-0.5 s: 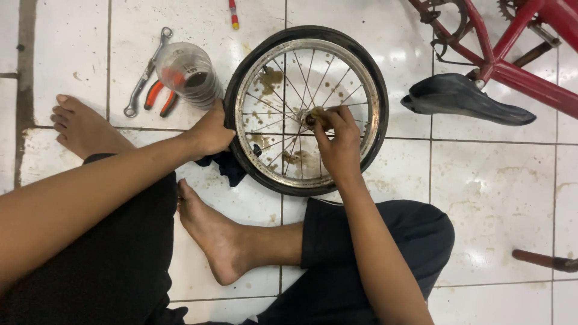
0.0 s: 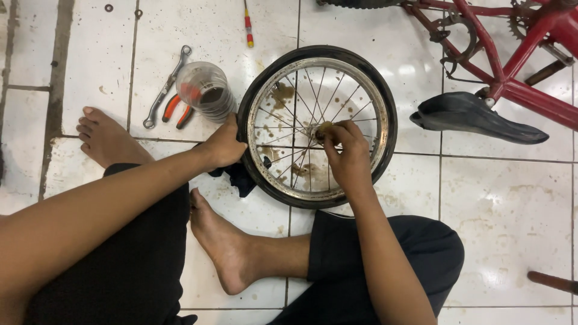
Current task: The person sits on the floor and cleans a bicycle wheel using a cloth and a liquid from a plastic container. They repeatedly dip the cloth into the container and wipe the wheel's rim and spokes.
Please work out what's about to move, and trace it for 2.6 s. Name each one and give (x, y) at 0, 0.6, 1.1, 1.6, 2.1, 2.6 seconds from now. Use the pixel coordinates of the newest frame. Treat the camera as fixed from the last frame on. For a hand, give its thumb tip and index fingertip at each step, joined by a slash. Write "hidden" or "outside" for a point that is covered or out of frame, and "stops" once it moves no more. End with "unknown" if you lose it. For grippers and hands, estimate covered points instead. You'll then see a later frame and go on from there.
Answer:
small yellowish-brown cleaning cloth: (326, 130) (327, 136) (344, 119) (321, 138) (318, 141) (316, 140)
left hand: (249, 146)/(235, 115) (250, 150)/(243, 124) (251, 145)/(242, 117) (253, 148)/(245, 121) (249, 146)/(243, 120) (250, 144)/(243, 115)
right hand: (327, 135)/(325, 132) (334, 135)/(328, 135) (346, 126)/(337, 120) (312, 153)/(311, 151) (313, 155)/(311, 150) (314, 150)/(313, 154)

